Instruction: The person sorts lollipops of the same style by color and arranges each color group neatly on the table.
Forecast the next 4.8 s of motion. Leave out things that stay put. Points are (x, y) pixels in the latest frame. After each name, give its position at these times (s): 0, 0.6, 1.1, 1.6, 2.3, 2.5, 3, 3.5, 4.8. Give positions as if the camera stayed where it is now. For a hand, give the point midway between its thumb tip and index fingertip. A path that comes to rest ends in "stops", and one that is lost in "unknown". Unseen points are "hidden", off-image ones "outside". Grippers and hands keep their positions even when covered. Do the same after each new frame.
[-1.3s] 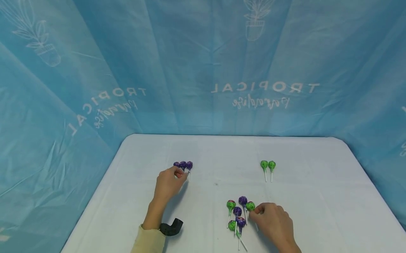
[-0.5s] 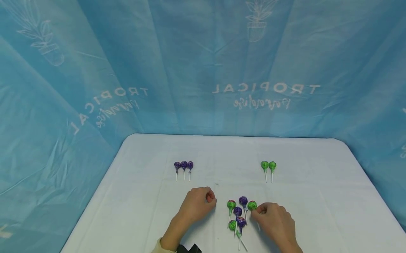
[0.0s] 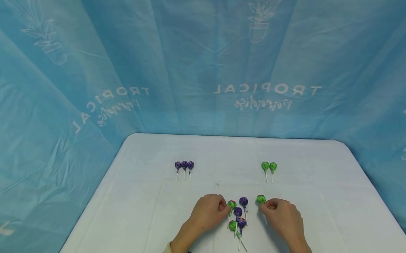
green lollipop: (261, 201) (267, 197) (267, 197) (268, 196) (270, 195) (270, 194) (276, 189) (281, 183) (283, 172)
left hand: (228, 209) (233, 212) (232, 211) (227, 208) (239, 216) (237, 219) stops
right hand: (265, 209) (270, 206) (270, 205) (272, 205) (273, 203) (274, 202) (279, 195) (284, 189) (288, 179)

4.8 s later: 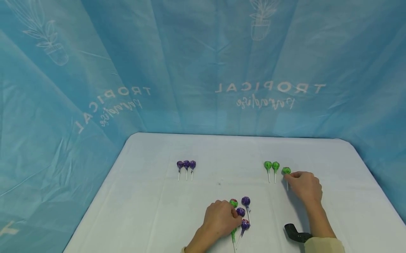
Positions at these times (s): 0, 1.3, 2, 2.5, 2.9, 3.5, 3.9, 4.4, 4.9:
purple lollipop: (240, 214) (238, 206) (223, 195) (212, 190) (204, 188) (196, 186) (191, 183) (183, 180) (173, 175)
left hand: (239, 222) (238, 211) (222, 200) (211, 195) (204, 192) (195, 190) (191, 188) (184, 185) (173, 180)
right hand: (290, 179) (288, 175) (290, 175) (275, 180) (261, 185) (252, 195) (244, 203) (234, 212) (233, 214)

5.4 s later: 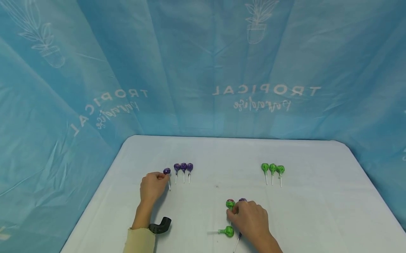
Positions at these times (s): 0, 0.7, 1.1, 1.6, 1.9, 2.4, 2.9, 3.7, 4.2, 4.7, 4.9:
green lollipop: (230, 205) (230, 205) (231, 205) (230, 205) (230, 205) (231, 204) (237, 199) (251, 189) (259, 185) (270, 181) (272, 181)
left hand: (167, 178) (170, 173) (170, 172) (170, 173) (171, 173) (171, 173) (170, 173) (171, 175) (173, 174) (189, 182) (197, 186)
right hand: (231, 214) (234, 214) (233, 213) (234, 214) (234, 213) (235, 212) (240, 207) (253, 196) (263, 192) (273, 189) (275, 188)

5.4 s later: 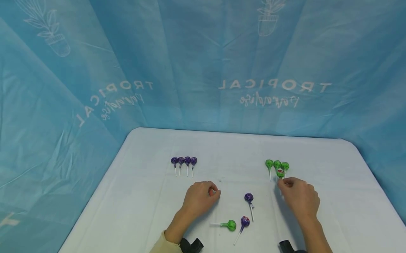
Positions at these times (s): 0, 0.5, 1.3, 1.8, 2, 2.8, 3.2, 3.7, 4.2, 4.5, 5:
green lollipop: (280, 175) (286, 172) (297, 168) stops
purple lollipop: (249, 200) (249, 200) (249, 200) (249, 200) (249, 200) (252, 199) (251, 200) (253, 203) (251, 200) (247, 199) (232, 193)
left hand: (219, 192) (227, 197) (238, 199) (245, 203) (247, 205) (251, 206) (249, 205) (246, 208) (244, 203) (240, 202) (227, 196)
right hand: (284, 183) (288, 180) (300, 177) (299, 177) (299, 177) (298, 176) (299, 174) (304, 174) (302, 176) (299, 177) (288, 177)

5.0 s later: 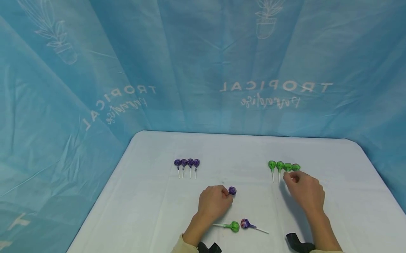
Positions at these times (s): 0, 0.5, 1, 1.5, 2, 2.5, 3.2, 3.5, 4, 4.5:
purple lollipop: (232, 193) (223, 188) (208, 184) (189, 176) (175, 170) (170, 168) stops
left hand: (230, 197) (220, 192) (207, 188) (187, 181) (174, 175) (170, 173) stops
right hand: (291, 177) (278, 179) (270, 183) (263, 188) (261, 192) (251, 199) (231, 216) (227, 224) (228, 231) (230, 230)

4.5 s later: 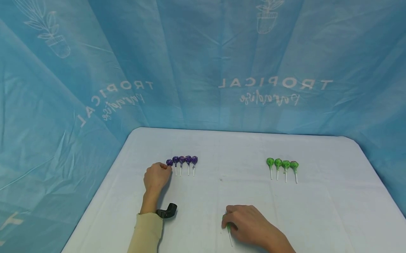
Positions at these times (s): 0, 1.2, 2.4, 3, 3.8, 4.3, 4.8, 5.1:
green lollipop: (229, 228) (227, 217) (257, 189) (271, 179) (279, 177) stops
left hand: (168, 170) (167, 168) (199, 183) (222, 199) (243, 217) (250, 223) stops
right hand: (228, 228) (232, 221) (261, 196) (274, 187) (282, 183) stops

